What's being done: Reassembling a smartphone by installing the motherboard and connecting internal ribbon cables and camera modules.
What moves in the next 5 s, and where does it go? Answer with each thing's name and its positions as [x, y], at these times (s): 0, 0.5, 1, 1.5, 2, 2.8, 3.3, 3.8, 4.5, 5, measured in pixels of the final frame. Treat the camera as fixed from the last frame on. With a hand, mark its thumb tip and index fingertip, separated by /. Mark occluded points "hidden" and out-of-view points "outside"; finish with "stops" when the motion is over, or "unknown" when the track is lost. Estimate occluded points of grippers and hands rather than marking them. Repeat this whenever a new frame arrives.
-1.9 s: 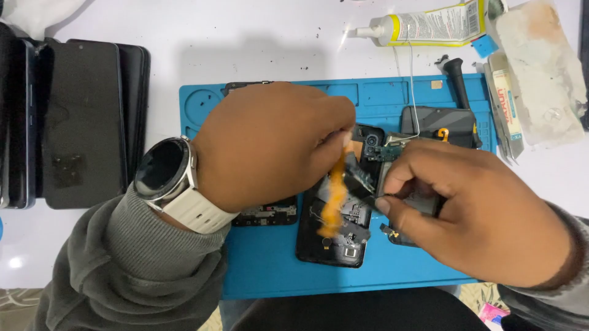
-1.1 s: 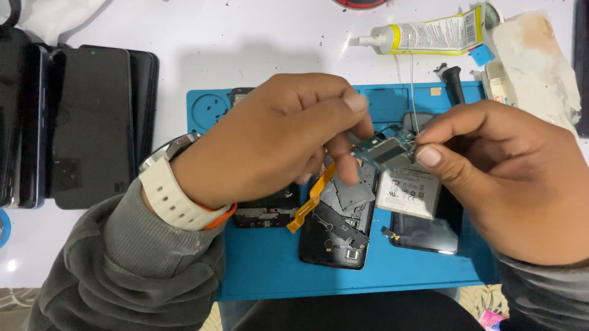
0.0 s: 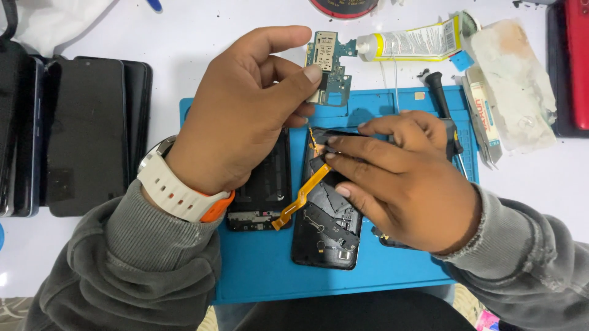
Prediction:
blue-green motherboard: [330, 68] [343, 74] [348, 85] [361, 118] [361, 123] [364, 122] [364, 124] [368, 127] [367, 128] [366, 136]
small square camera module: [329, 147] [351, 151] [377, 155] [386, 150] [379, 150] [378, 152] [378, 156] [380, 161] [384, 159] hidden
left hand: [315, 71]/[311, 38] [327, 79]/[324, 41] [337, 98]/[325, 77] [355, 122]/[336, 105] [355, 130]/[340, 114] [357, 131]/[342, 113] [359, 132]/[349, 116] [359, 136]/[350, 112] [364, 142]/[343, 114] [361, 163]/[327, 133]
right hand: [342, 188]/[329, 159] [373, 162]/[354, 150] [382, 159]/[388, 151] [398, 155]/[398, 149] [393, 165]/[389, 163] [391, 167]/[382, 159] [389, 178]/[388, 166] [389, 185]/[388, 168] [386, 171]/[396, 153] [396, 167]/[403, 158]

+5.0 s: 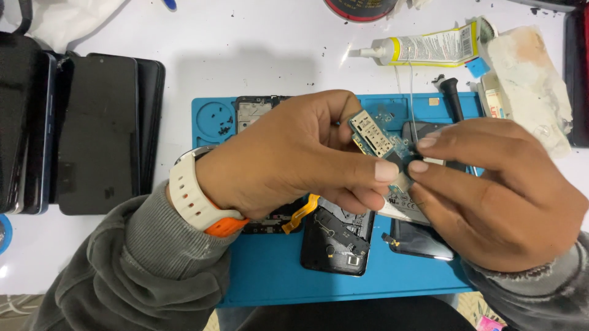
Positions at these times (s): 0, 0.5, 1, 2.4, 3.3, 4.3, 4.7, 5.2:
blue-green motherboard: [385, 145] [388, 155] [386, 149] [355, 112] [381, 143] [382, 150] [383, 152] [381, 155]
small square camera module: hidden hidden hidden [369, 141] [383, 177] hidden hidden hidden
tiny black camera module: hidden hidden hidden [368, 161] [401, 157] [395, 166] [394, 168] [392, 171]
left hand: [384, 175]/[345, 142] [390, 180]/[349, 148] [382, 159]/[342, 137] [352, 106]/[334, 103] [375, 148]/[359, 134] [380, 166]/[372, 155] [381, 171]/[378, 153] [377, 174]/[375, 156]
right hand: [412, 176]/[420, 169] [417, 195]/[419, 186] [425, 182]/[425, 170] [375, 159]/[379, 158] [401, 157]/[411, 149] [397, 173]/[407, 162] [394, 177]/[406, 167] [393, 180]/[403, 168]

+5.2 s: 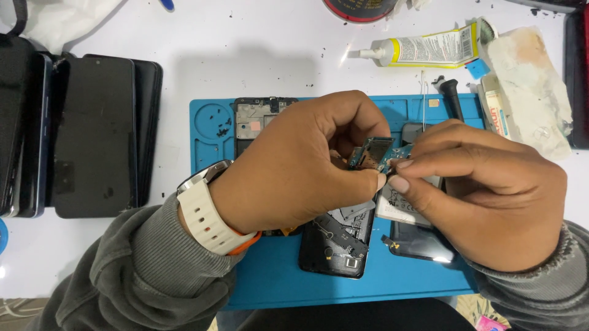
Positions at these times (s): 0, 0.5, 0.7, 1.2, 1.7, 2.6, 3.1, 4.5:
blue-green motherboard: [379, 156] [380, 154] [380, 153] [376, 132] [337, 92] [336, 91] [339, 96] [389, 145]
orange ribbon cable: [287, 231] [287, 231] [287, 231] [287, 231] [287, 231] [321, 204] [310, 221] [303, 201]
black plastic cover with graphite sheet: [355, 211] [355, 211] [355, 211] [355, 211] [355, 211] [365, 177] [352, 198] [361, 220]
tiny black camera module: [390, 172] [392, 171] [392, 170] [391, 154] [361, 97] [360, 92] [362, 98] [396, 130]
left hand: [375, 175]/[374, 156] [375, 174]/[372, 158] [374, 174]/[368, 161] [381, 151]/[366, 140] [352, 102]/[344, 87] [351, 99]/[340, 85] [353, 98]/[346, 85] [392, 145]/[403, 149]
right hand: [391, 180]/[402, 168] [392, 178]/[405, 170] [391, 177]/[404, 169] [398, 170]/[416, 146] [349, 217]/[361, 178] [369, 189]/[377, 159] [360, 211]/[357, 173] [424, 147]/[409, 162]

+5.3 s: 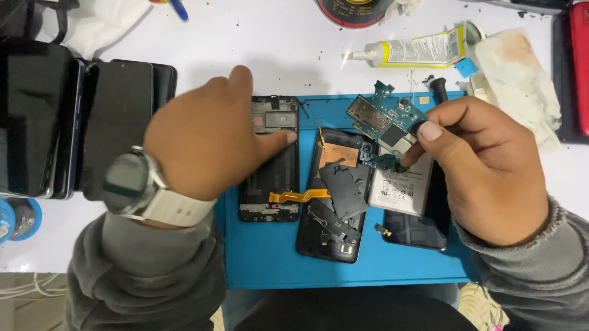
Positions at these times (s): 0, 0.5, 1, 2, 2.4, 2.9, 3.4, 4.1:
blue-green motherboard: [387, 120] [390, 116] [398, 113] [345, 183] [335, 194] stops
phone display frame with metal plate: [270, 159] [269, 155] [249, 84] [266, 72] [266, 64] [267, 66] [335, 140] [344, 171]
thin gold button flex strip: [321, 137] [321, 137] [321, 137] [321, 137] [321, 137] [360, 139] [402, 141] [406, 144]
left hand: [289, 132]/[237, 103] [293, 130]/[239, 85] [253, 18]/outside [217, 10]/[234, 37] [223, 26]/[235, 26] [228, 28]/[228, 40] [330, 118]/[343, 88] [344, 143]/[375, 97]
right hand: [427, 123]/[417, 135] [428, 121]/[421, 131] [440, 111]/[434, 123] [367, 179]/[355, 170] [331, 152]/[332, 130] [324, 143]/[333, 146] [414, 130]/[419, 110] [414, 153]/[418, 136]

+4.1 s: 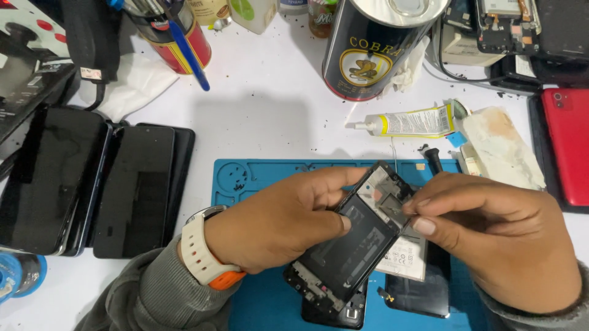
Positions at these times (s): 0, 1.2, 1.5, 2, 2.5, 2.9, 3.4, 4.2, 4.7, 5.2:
blue-green motherboard: [340, 255] [340, 255] [340, 255] [340, 255] [345, 259] [410, 187] [386, 187] [431, 138] [349, 224] [337, 233]
phone display frame with metal plate: [351, 239] [299, 145] [298, 144] [297, 143] [299, 144] [306, 149] [332, 164] [356, 194] [316, 145] [316, 150]
tiny black camera module: hidden hidden hidden hidden hidden [424, 172] [398, 173] [455, 129] hidden hidden
thin gold button flex strip: [408, 219] [358, 210] [350, 207] [335, 202] [335, 202] [335, 202] hidden hidden hidden hidden
left hand: [352, 218]/[378, 170] [281, 131]/[286, 89] [279, 132]/[285, 89] [278, 132]/[286, 88] [279, 132]/[286, 90] [288, 135]/[293, 97] [316, 153]/[325, 119] [340, 190]/[355, 155] [298, 133]/[305, 101] [295, 131]/[297, 110]
right hand: [416, 227]/[418, 211] [369, 222]/[363, 208] [381, 213]/[375, 197] [373, 242]/[366, 208] [368, 267]/[373, 249] [430, 187]/[445, 168] [420, 183]/[416, 167] [471, 151]/[474, 137] [377, 223]/[368, 218] [368, 263]/[367, 252]

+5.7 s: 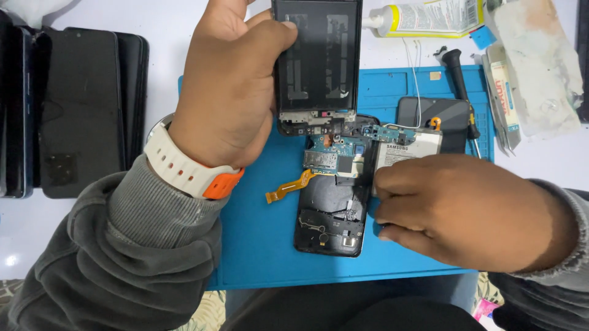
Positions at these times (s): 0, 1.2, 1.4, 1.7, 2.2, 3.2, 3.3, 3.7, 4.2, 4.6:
phone display frame with metal plate: [318, 55] [353, 116] [361, 136] [362, 152] [361, 155] [369, 164] [368, 164] stops
small black and gold flex component: [381, 223] hidden hidden hidden [438, 119] [431, 101] [431, 102] [423, 104] [417, 103] [416, 101]
left hand: [291, 29]/outside [335, 102]/[345, 56] [342, 126]/[361, 85] [353, 141]/[368, 108] [350, 141]/[368, 112] [356, 148]/[376, 123] [356, 146]/[374, 122] [354, 142]/[371, 117] [356, 144]/[370, 118] [362, 149]/[376, 120]
right hand: [384, 239]/[393, 228] [413, 137]/[412, 120] [420, 130]/[425, 121] [436, 117]/[454, 103] [438, 122]/[455, 96] [446, 96]/[463, 81] [446, 94]/[460, 85] [430, 101]/[439, 93] [424, 99]/[433, 85] [421, 101]/[429, 91]

